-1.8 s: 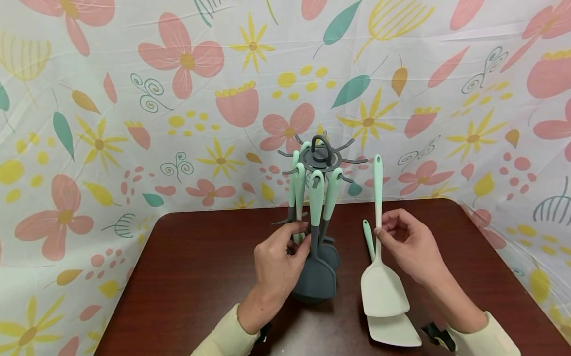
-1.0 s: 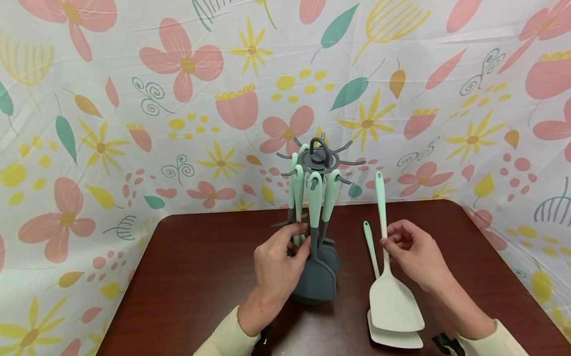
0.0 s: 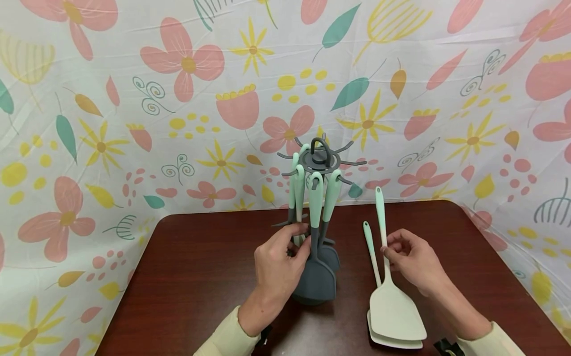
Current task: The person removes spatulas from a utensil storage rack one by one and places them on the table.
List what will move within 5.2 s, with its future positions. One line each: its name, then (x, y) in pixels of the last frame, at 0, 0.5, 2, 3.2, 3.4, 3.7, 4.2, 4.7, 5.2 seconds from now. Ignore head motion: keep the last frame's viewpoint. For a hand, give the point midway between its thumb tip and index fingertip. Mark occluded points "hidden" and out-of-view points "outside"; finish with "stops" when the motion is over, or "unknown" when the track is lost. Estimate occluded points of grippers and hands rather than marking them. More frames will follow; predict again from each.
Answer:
white spatula with mint handle: (389, 285) (384, 285) (387, 290) (383, 293) (384, 293) (386, 293) (385, 292) (382, 298) (382, 298)
right hand: (392, 246) (391, 252) (391, 264) (390, 270) (390, 269) (390, 269) (391, 271) (392, 268) (387, 264)

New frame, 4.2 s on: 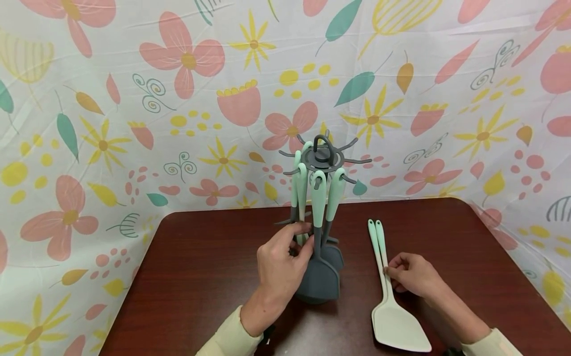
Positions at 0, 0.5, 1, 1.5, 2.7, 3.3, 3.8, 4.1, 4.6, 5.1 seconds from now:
white spatula with mint handle: (391, 299) (380, 320) stops
right hand: (396, 270) (397, 268) (392, 263) (387, 262) (375, 247) (364, 243) (355, 237) (348, 234) (339, 234) (335, 233)

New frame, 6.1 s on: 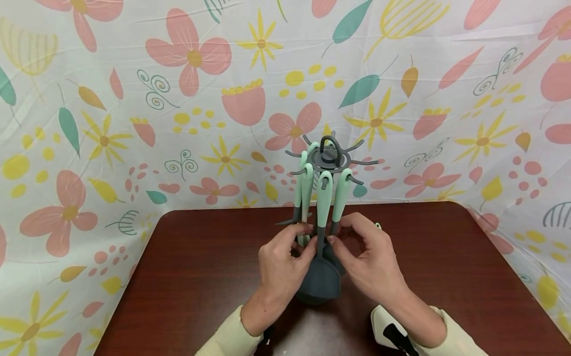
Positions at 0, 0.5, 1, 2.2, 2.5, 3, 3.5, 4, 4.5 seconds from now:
gray spatula with mint handle: (335, 228) (336, 229) (336, 230) (343, 232) (345, 234) (351, 235) (362, 233) (375, 233) (383, 235)
right hand: (341, 236) (341, 236) (342, 238) (348, 241) (349, 242) (354, 241) (365, 240) (379, 239) (390, 239)

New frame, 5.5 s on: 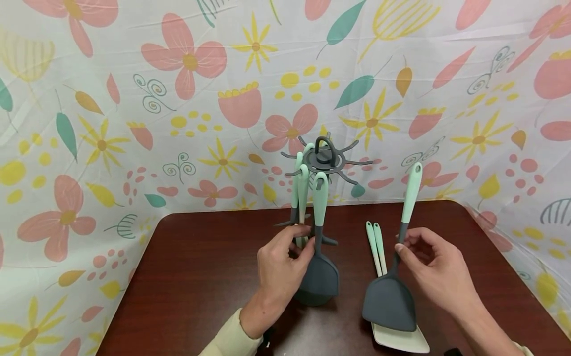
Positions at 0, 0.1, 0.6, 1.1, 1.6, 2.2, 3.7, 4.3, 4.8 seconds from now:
gray spatula with mint handle: (400, 245) (401, 246) (404, 253) (406, 258) (404, 264) (402, 273) (394, 285) stops
right hand: (406, 244) (408, 245) (412, 248) (413, 250) (410, 252) (408, 257) (401, 269) stops

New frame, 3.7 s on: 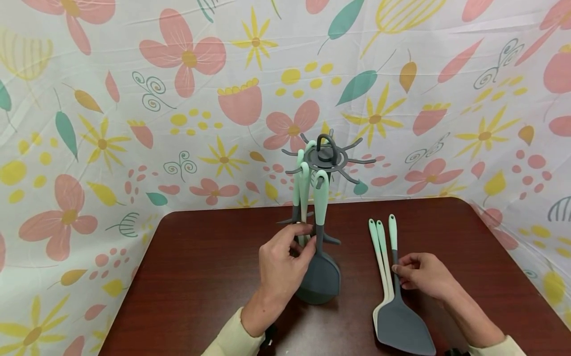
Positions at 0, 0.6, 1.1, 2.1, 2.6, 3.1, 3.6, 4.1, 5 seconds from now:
right hand: (405, 267) (402, 268) (402, 268) (404, 261) (396, 239) (387, 229) (379, 223) (368, 216) (351, 206)

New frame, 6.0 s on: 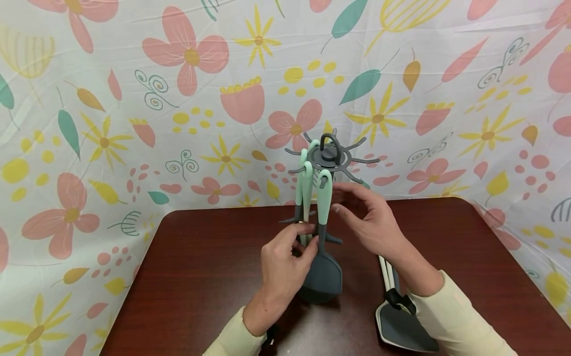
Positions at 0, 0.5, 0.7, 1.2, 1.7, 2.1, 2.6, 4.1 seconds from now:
gray spatula with mint handle: (332, 238) (331, 238) (331, 238) (332, 238) (333, 237) (333, 237) (334, 234) (347, 197)
right hand: (341, 197) (335, 199) (334, 200) (336, 200) (337, 197) (339, 196) (341, 194) (358, 194)

